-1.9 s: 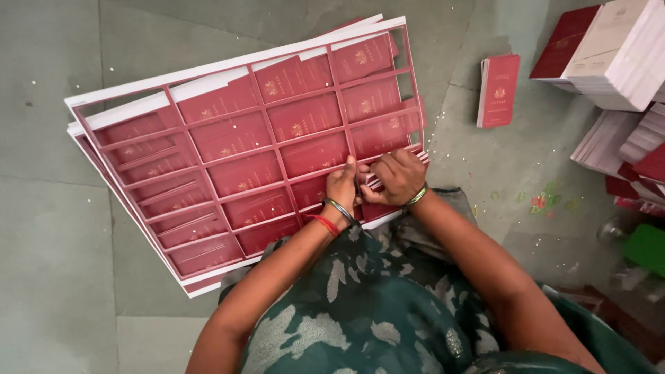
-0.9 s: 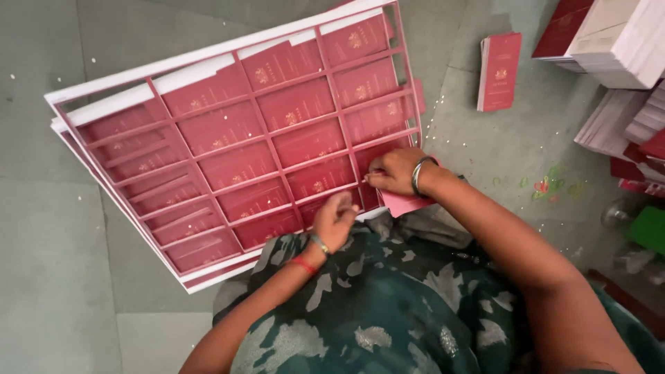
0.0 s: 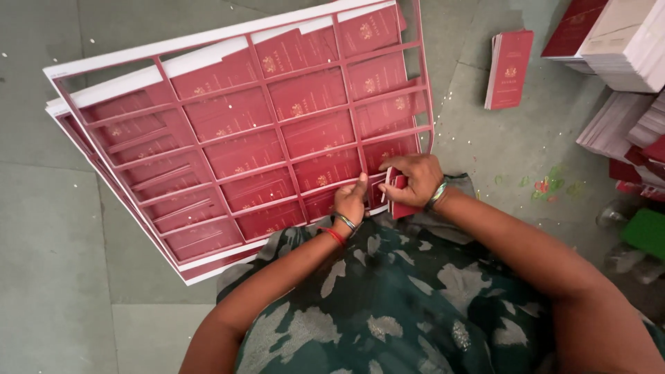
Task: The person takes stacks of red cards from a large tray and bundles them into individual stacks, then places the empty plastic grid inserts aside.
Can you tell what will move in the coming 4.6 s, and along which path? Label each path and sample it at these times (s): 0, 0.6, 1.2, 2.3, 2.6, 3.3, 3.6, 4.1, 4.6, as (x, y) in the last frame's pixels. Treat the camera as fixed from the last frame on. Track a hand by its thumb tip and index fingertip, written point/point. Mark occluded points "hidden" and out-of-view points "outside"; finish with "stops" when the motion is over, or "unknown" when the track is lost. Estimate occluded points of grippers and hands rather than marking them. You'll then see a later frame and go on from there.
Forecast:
empty red and white grid frame: (249, 133) (251, 136) (248, 135) (255, 136) (251, 143) (259, 136) (259, 154) hidden outside
bundle of red cards: (401, 195) (414, 190) (422, 204) (475, 97) (479, 94) (537, 63) stops
left hand: (362, 174)/(367, 197) (360, 173)/(366, 195) (361, 174)/(375, 186) (355, 176)/(367, 184) (351, 176)/(362, 182) (363, 178)/(374, 180) (360, 200)/(376, 200) unknown
right hand: (384, 187)/(385, 166) (370, 207)/(381, 179) (404, 195)/(411, 181) (458, 69)/(486, 70) (470, 59)/(495, 62) (529, 14)/(546, 12) (450, 38)/(446, 31) (355, 26)/(361, 23) (303, 125)/(307, 104)

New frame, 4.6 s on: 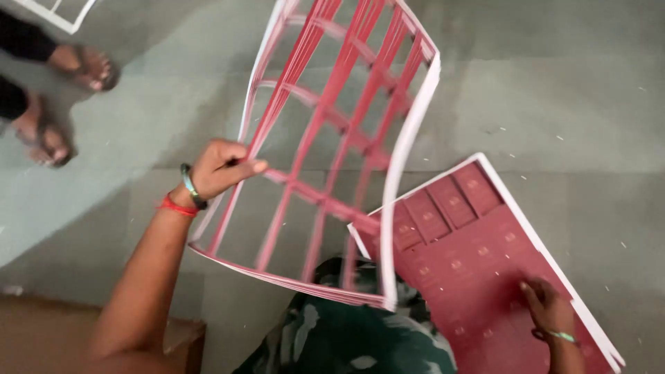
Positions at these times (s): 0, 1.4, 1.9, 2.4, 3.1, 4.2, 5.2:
empty red and white grid frame: (327, 140) (340, 150) stops
stack of red printed card sheets: (483, 270) (482, 255) (499, 256) (494, 261) (493, 261) (493, 261) (496, 256)
left hand: (259, 163)/(226, 169) (418, 197)/(420, 178) (454, 213)/(464, 182) (508, 224)/(524, 189) (512, 186)/(506, 185) (536, 180)/(516, 188) (538, 179)/(517, 188)
right hand: (523, 284)/(529, 282) (587, 345)/(582, 351) (622, 339)/(639, 350) (598, 312)/(626, 317) (551, 274)/(588, 250) (530, 277)/(549, 260) (520, 274)/(539, 263)

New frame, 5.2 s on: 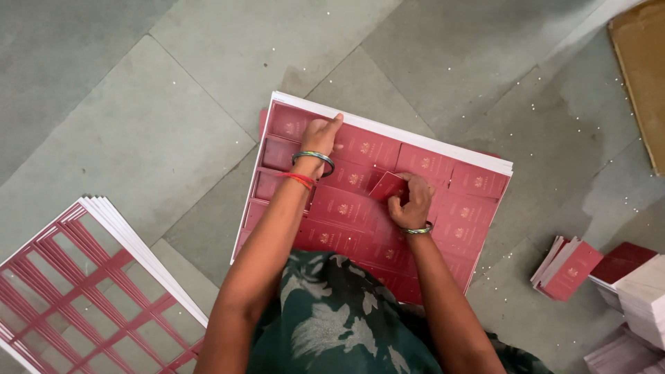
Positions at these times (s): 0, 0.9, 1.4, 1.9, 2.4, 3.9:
stack of red printed card sheets: (366, 203) (367, 203) (366, 205) (359, 204) (353, 207) (358, 196)
bundle of red cards: (388, 187) (376, 172) (346, 153) (349, 158) (370, 168) (357, 177)
left hand: (339, 113)/(334, 133) (340, 118)/(339, 133) (336, 120)/(337, 139) (327, 120)/(330, 137) (329, 119)/(337, 131) (305, 165)/(302, 152)
right hand: (397, 197)/(401, 177) (386, 180)/(390, 160) (362, 159)/(359, 132) (339, 142)/(332, 130) (373, 159)/(368, 153) (357, 162)/(346, 150)

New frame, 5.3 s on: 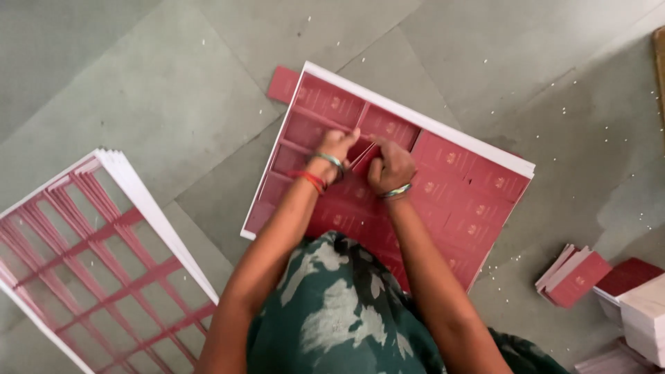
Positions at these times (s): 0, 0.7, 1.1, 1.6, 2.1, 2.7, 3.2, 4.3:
bundle of red cards: (367, 159) (369, 162) (358, 167) (368, 170) (381, 193) (400, 180) (350, 165) (346, 192)
left hand: (361, 134)/(356, 148) (356, 137)/(350, 157) (351, 131)/(355, 148) (353, 133)/(353, 151) (349, 136)/(355, 155) (351, 139)/(351, 157) (327, 144)/(326, 148) (343, 165)/(349, 179)
right hand: (383, 158)/(376, 139) (351, 164)/(370, 144) (342, 181)/(357, 142) (354, 179)/(349, 143) (360, 213)/(358, 212) (391, 195)/(406, 165) (358, 195)/(350, 153) (345, 214)/(357, 173)

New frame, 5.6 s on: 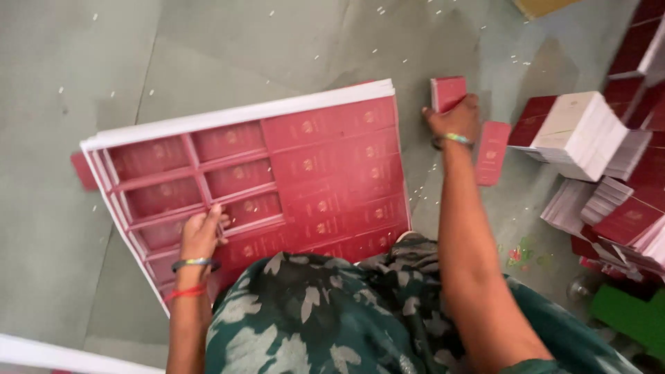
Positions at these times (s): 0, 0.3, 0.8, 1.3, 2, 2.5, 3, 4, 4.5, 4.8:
stack of red printed card sheets: (265, 187) (271, 183) (262, 175) (262, 175) (256, 178) (258, 175) (243, 182) (253, 172) stops
bundle of red cards: (449, 96) (417, 111) stops
bundle of red cards: hidden hidden hidden hidden (232, 251) (234, 255) (235, 254) (268, 191) (237, 235) (223, 251)
left hand: (214, 207)/(224, 213) (197, 203)/(212, 207) (188, 235)/(193, 230) (213, 243)/(217, 237) (205, 239)/(216, 242) (216, 232)/(225, 247) (220, 252)/(220, 251) (305, 332)/(310, 333) (207, 304)/(193, 302) (186, 305)/(193, 301)
right hand: (428, 110)/(467, 98) (375, 116)/(417, 86) (222, 228)/(228, 221) (242, 225)/(224, 221) (208, 225)/(215, 220) (204, 237)/(215, 224) (215, 258)/(211, 217) (269, 206)/(257, 180) (244, 256)/(231, 222) (226, 272)/(208, 251)

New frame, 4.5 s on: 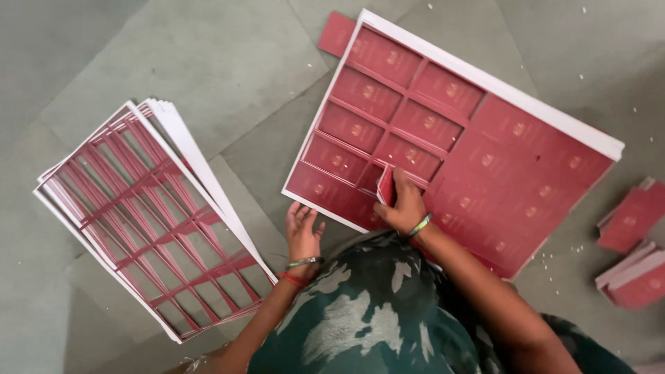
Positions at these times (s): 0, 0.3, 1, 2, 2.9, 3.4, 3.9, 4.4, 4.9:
stack of red printed card sheets: (447, 148) (447, 148) (450, 161) (448, 162) (440, 166) (437, 158) (442, 171) (448, 165) (449, 163)
bundle of red cards: (386, 186) (372, 191) (346, 203) (330, 217) (359, 226) (415, 180) (384, 210) (328, 203) (432, 182)
left hand: (312, 213)/(300, 202) (300, 200)/(302, 202) (312, 187)/(320, 194) (316, 195)/(325, 198) (308, 187)/(317, 192) (305, 187)/(316, 186) (329, 147)/(322, 160) (332, 151)/(344, 157) (331, 154)/(319, 147)
right hand: (376, 206)/(390, 173) (359, 207)/(361, 181) (335, 217)/(342, 189) (324, 231)/(326, 193) (340, 240)/(351, 213) (407, 184)/(421, 160) (378, 213)/(384, 192) (332, 203)/(333, 174) (408, 190)/(434, 157)

